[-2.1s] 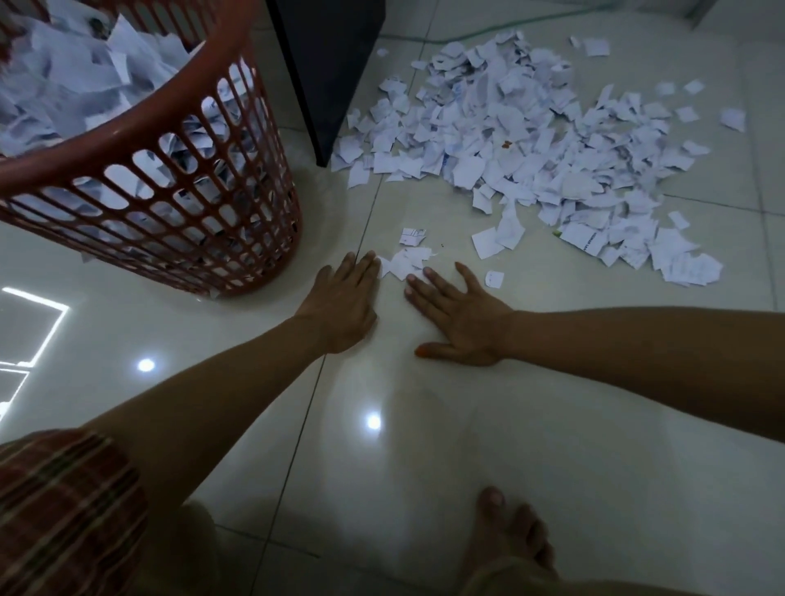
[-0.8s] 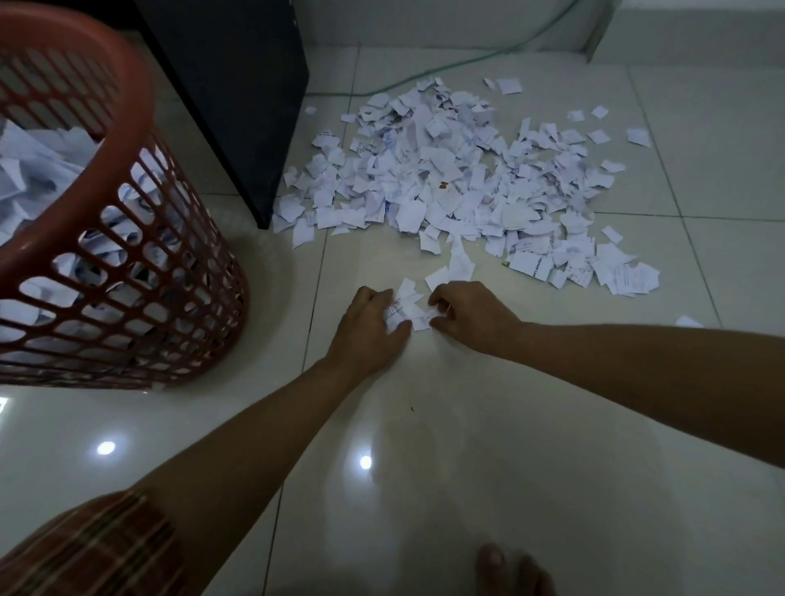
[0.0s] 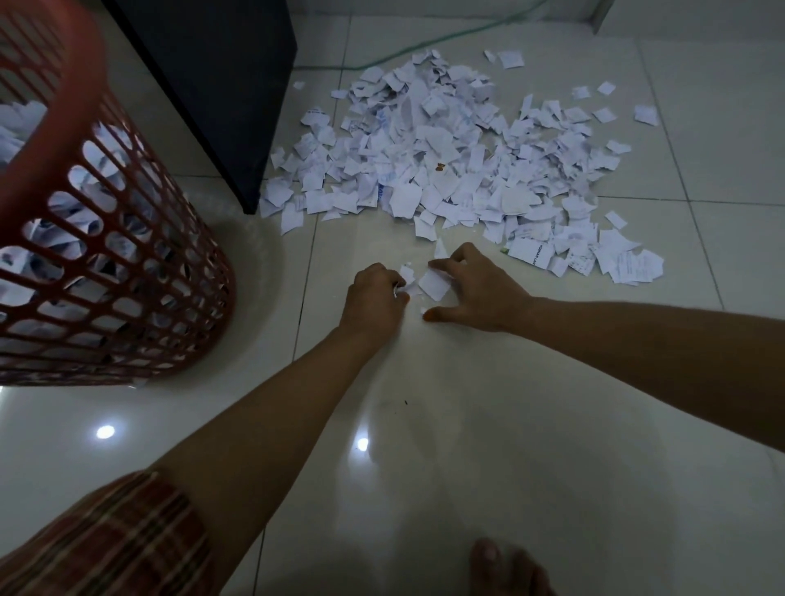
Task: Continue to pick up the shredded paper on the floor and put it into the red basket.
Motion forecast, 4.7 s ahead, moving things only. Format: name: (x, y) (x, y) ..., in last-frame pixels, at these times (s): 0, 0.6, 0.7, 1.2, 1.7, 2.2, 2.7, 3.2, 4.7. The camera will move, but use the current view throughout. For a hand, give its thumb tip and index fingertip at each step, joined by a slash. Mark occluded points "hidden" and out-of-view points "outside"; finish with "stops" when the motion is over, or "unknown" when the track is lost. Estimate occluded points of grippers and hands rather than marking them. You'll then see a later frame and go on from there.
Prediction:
small bunch of white paper scraps: (402, 281) (409, 286) (409, 292) (401, 313) (338, 182) outside hidden hidden hidden
small bunch of white paper scraps: (435, 279) (424, 299) (427, 295) (446, 288) (405, 127) outside hidden hidden hidden
left hand: (405, 288)/(400, 290) (399, 288)/(401, 271) (399, 288)/(401, 285) (404, 313)/(394, 313) (337, 196)/(332, 188) outside outside outside (423, 224)/(430, 185)
right hand: (424, 317)/(432, 260) (433, 309)/(429, 306) (432, 304)/(432, 302) (441, 292)/(446, 286) (396, 136)/(393, 135) outside outside (267, 108)/(261, 60) (482, 256)/(485, 215)

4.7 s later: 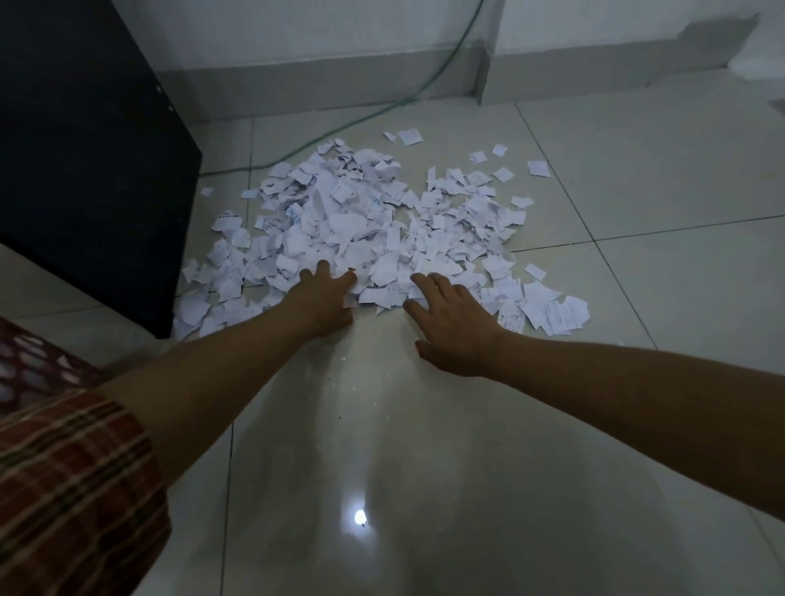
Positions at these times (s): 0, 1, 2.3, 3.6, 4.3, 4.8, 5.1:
handful of white paper scraps: (350, 295) (331, 317) outside hidden hidden hidden hidden
handful of white paper scraps: (417, 290) (391, 308) outside hidden hidden hidden hidden
left hand: (352, 312)/(352, 271) (316, 335)/(321, 329) outside outside (286, 337)/(295, 291) (400, 404)/(395, 299) (406, 384)/(396, 309)
right hand: (414, 339)/(408, 296) (397, 333)/(390, 319) outside outside (360, 288)/(373, 256) (464, 333)/(497, 279) (476, 320)/(516, 273)

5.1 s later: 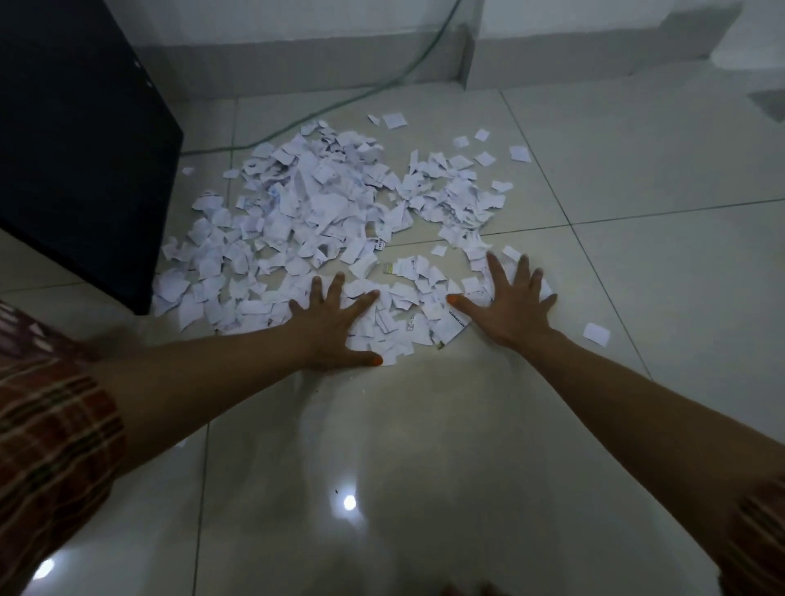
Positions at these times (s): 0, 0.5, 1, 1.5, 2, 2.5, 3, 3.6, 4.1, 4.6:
handful of white paper scraps: (363, 320) (357, 323) (327, 317) (250, 216) outside outside hidden hidden hidden hidden
handful of white paper scraps: (483, 291) (399, 320) (398, 331) (351, 246) outside outside hidden hidden hidden hidden
left hand: (382, 360)/(375, 287) (340, 319)/(364, 297) (311, 303)/(326, 298) (220, 218)/(237, 214) outside outside outside outside (190, 298)/(195, 225) (336, 356)/(285, 281)
right hand: (451, 298)/(492, 253) (377, 341)/(394, 305) (396, 342)/(404, 333) (342, 255)/(361, 252) outside outside outside outside (234, 252)/(243, 228) (344, 315)/(343, 274)

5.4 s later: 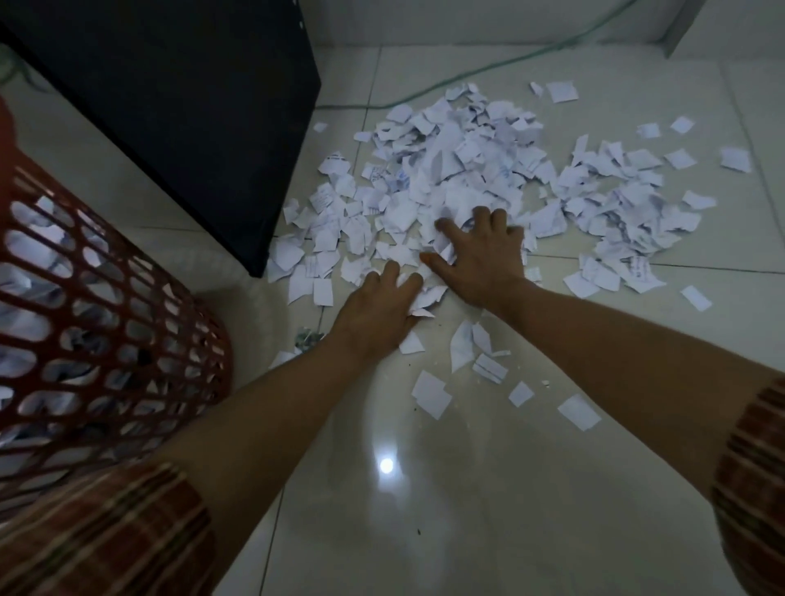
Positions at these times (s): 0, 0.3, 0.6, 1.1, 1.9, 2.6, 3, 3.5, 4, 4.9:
handful of white paper scraps: (421, 299) (420, 304) (421, 299) (404, 222) outside hidden hidden hidden hidden hidden
handful of white paper scraps: (451, 242) (455, 259) (462, 260) (459, 148) outside hidden hidden hidden hidden hidden
left hand: (419, 314)/(413, 278) (408, 313)/(410, 289) (404, 302)/(410, 278) (388, 256)/(419, 196) outside outside outside outside (308, 207)/(301, 178) (447, 274)/(415, 196)
right hand: (425, 257)/(444, 225) (452, 269)/(458, 243) (467, 278)/(471, 253) (456, 170)/(476, 138) outside outside outside outside (349, 197)/(362, 162) (507, 273)/(518, 231)

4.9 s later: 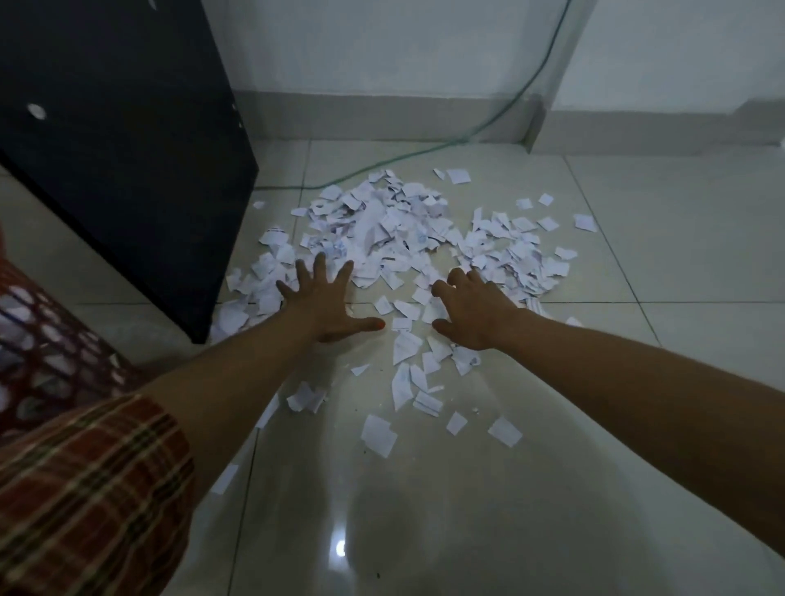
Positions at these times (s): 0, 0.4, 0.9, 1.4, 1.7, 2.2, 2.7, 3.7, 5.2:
handful of white paper scraps: hidden (393, 297) (410, 276) (430, 289) (420, 309) (414, 318) (383, 265) outside hidden
handful of white paper scraps: (505, 268) (507, 269) (486, 267) (469, 297) (456, 299) (448, 306) (428, 262) hidden hidden
left hand: (382, 324)/(349, 260) (422, 325)/(395, 274) (428, 289)/(402, 251) (453, 305)/(432, 259) (434, 320)/(418, 286) (411, 330)/(402, 312) (385, 274)/(367, 262) outside outside
right hand: (432, 318)/(437, 284) (466, 298)/(489, 256) (445, 282)/(473, 253) (455, 314)/(465, 302) (457, 316)/(460, 293) (441, 314)/(442, 285) (424, 272)/(438, 266) outside outside

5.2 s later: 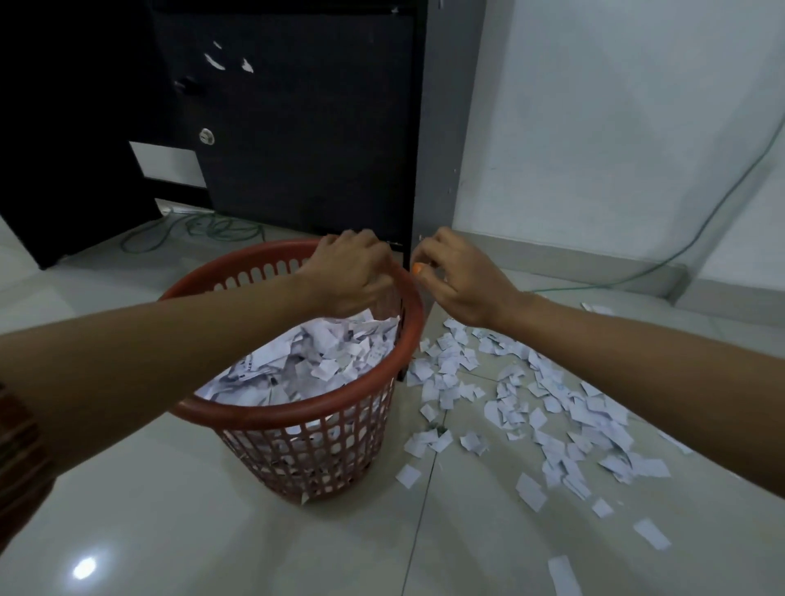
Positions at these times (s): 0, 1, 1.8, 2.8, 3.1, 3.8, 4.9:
handful of white paper scraps: hidden (593, 457) (554, 442) (539, 450) (527, 455) (502, 462) (476, 466)
few white paper scraps: hidden hidden hidden (633, 489) (633, 489) (587, 469) (558, 475)
left hand: (394, 273)/(392, 259) (531, 427)/(527, 405) (537, 469)/(530, 451) (538, 404)/(571, 438) (528, 417)/(558, 439) (508, 433)/(514, 453) (486, 426)/(484, 445)
right hand: (418, 264)/(416, 269) (598, 470)/(606, 460) (537, 443)/(550, 421) (543, 439)/(540, 437) (535, 442)/(525, 425) (558, 461)/(590, 425) (544, 468)/(549, 478)

